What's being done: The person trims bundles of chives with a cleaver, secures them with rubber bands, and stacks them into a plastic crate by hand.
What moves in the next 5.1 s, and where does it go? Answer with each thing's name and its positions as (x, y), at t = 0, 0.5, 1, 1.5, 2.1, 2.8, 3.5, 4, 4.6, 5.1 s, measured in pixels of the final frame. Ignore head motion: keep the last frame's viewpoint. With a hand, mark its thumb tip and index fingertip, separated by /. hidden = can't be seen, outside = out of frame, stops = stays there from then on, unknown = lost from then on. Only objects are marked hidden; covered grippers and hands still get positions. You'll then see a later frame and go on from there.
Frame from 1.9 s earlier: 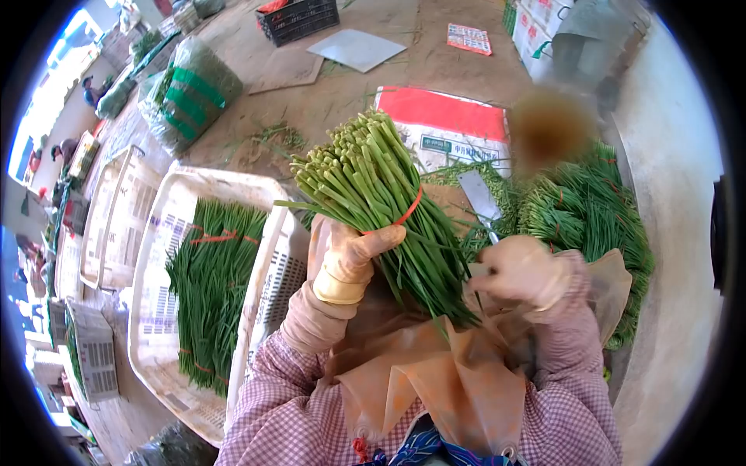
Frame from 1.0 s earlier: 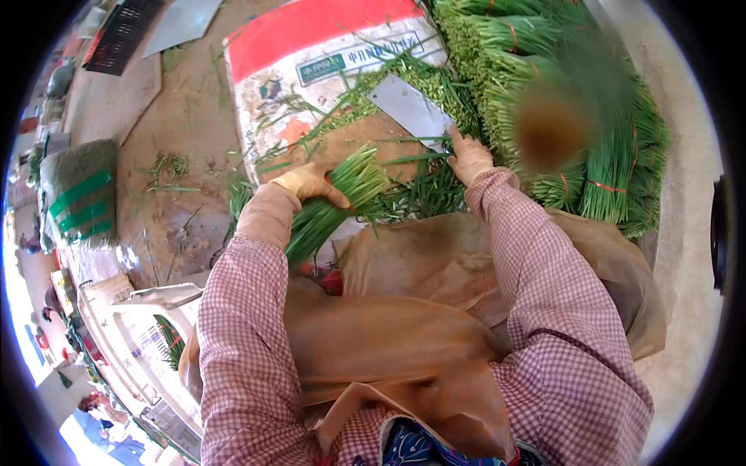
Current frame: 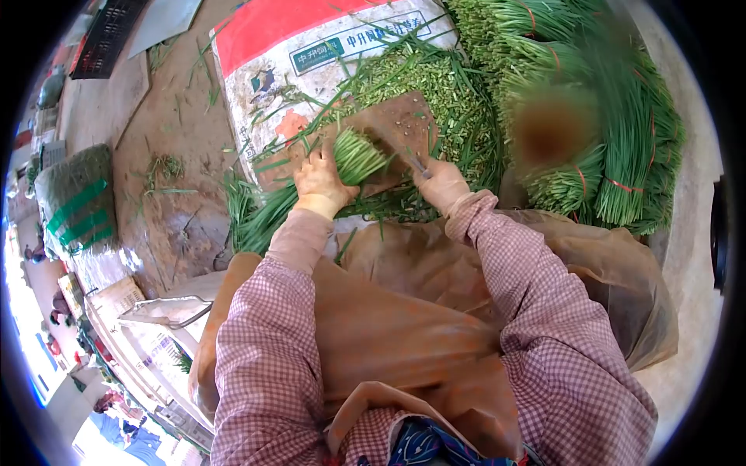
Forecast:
bundle of chives with red tie: (305, 189) (304, 180) (305, 181) (303, 184) (305, 183) (216, 350) (230, 415) (239, 395) (165, 414) (221, 382)
steel cleaver: (394, 142) (379, 125) (377, 132) (371, 134) (421, 110) (430, 155) stops
left hand: (353, 190)/(325, 139) (363, 178)/(336, 131) (360, 175)/(344, 136) (359, 175)/(344, 142) (337, 193)/(294, 146) outside/(135, 403) outside/(201, 465) outside/(195, 443) outside/(158, 453) (238, 421)/(225, 405)
right hand: (412, 171)/(414, 162) (413, 167)/(423, 167) (407, 157)/(422, 162) (399, 168)/(409, 172) (436, 152)/(449, 146) (266, 422)/(191, 369) outside unknown

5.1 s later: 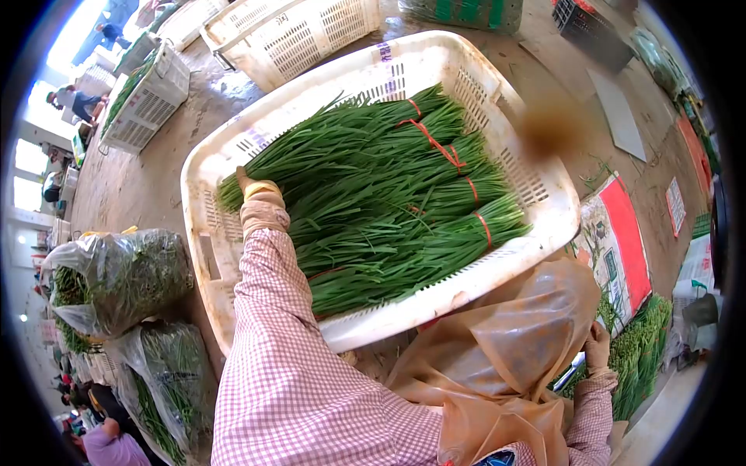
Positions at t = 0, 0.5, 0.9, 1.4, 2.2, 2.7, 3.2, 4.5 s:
bundle of chives with red tie: (291, 157) (296, 151) (296, 151) (308, 158) (305, 159) (299, 163) stops
left hand: (222, 184)/(240, 159) (261, 183)/(262, 183) (272, 204)/(270, 196) (284, 213)/(281, 196) (320, 157)/(324, 136) stops
right hand: (583, 325)/(580, 326) (604, 315)/(600, 315) (441, 145)/(434, 139) (293, 163)/(277, 153) (386, 108)/(384, 112) (371, 127)/(371, 121) (366, 117)/(373, 123) (373, 130)/(377, 131)

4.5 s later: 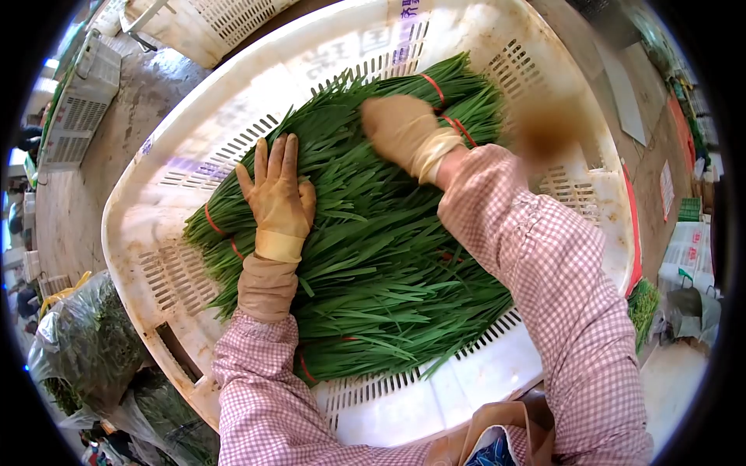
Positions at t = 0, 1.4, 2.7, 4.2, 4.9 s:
bundle of chives with red tie: hidden hidden hidden (667, 410) (623, 392)
left hand: (296, 182)/(294, 134) (303, 178)/(295, 135) (625, 392)/(632, 371) (628, 451)/(663, 396) (625, 403)/(626, 379)
right hand: (374, 124)/(379, 125) (458, 83)/(456, 84) (568, 437)/(567, 438) unknown

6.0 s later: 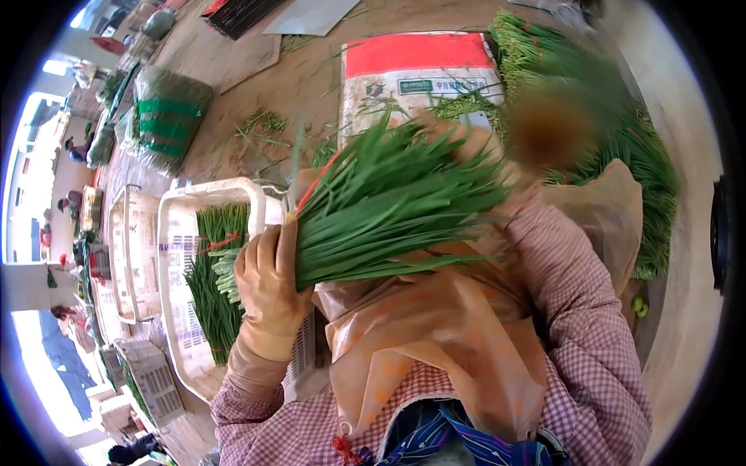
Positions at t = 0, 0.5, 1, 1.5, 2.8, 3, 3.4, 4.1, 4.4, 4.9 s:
bundle of chives with red tie: (361, 216) (345, 251) (309, 236) (248, 202) (184, 317) (162, 295) (152, 261) (170, 191) (160, 210) (264, 321)
left hand: (309, 270)/(286, 216) (321, 262)/(324, 230) (352, 276)/(308, 227) (331, 184)/(289, 107) (157, 320)/(158, 302) (121, 300)/(123, 272) (108, 296)/(99, 268) (249, 283)/(252, 282) (172, 358)/(181, 351) (209, 402)/(201, 380)
right hand: (430, 148)/(419, 133) (392, 252)/(340, 198) (387, 271)/(365, 200) (437, 30)/(374, 4) (432, 202)/(431, 199) (252, 135)/(256, 120) (109, 248)/(112, 217) (165, 174)/(151, 140) (176, 195)/(147, 175) (276, 322)/(260, 336)

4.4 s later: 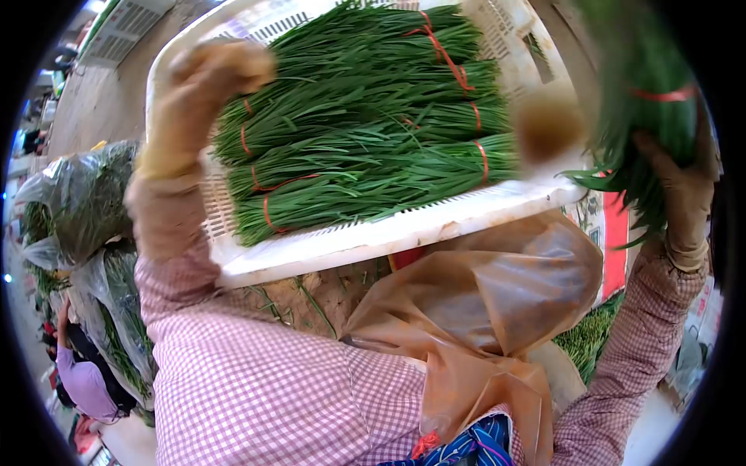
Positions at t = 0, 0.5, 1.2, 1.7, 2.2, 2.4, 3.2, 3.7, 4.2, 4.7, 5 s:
bundle of chives with red tie: (647, 105) (380, 185) (395, 178) hidden hidden hidden hidden (505, 232) stops
bundle of chives with red tie: hidden hidden hidden (537, 419) (532, 420) (530, 420) (645, 333) (587, 324) (572, 311) (557, 299) (558, 293)
left hand: (221, 56)/(249, 64) (201, 256)/(219, 169) (328, 229)/(334, 157) (484, 216)/(501, 168) unknown
right hand: (647, 131)/(672, 86) (376, 203)/(327, 169) (654, 257)/(661, 241) (531, 455)/(531, 455) unknown

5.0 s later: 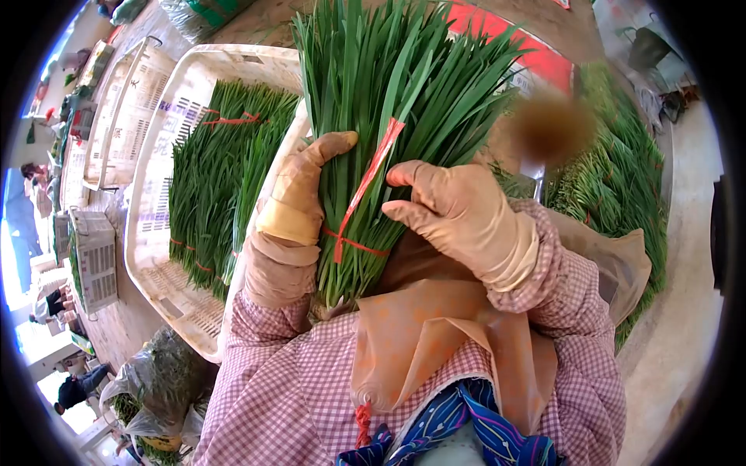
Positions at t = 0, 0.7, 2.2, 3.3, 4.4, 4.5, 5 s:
bundle of chives with red tie: (379, 146) (396, 135) (409, 146) (404, 144) (411, 146) (414, 144) (417, 152)
left hand: (350, 143)/(348, 115) (371, 163)/(373, 130) (376, 174)/(361, 127) (377, 167)/(378, 126) (394, 161)/(366, 109) (385, 161)/(362, 115) (383, 160)/(381, 129)
right hand: (394, 206)/(393, 179) (432, 194)/(428, 155) (405, 209)/(407, 177) (445, 96)/(444, 96) (457, 195)/(461, 136) (437, 213)/(442, 165) (466, 180)/(472, 166)

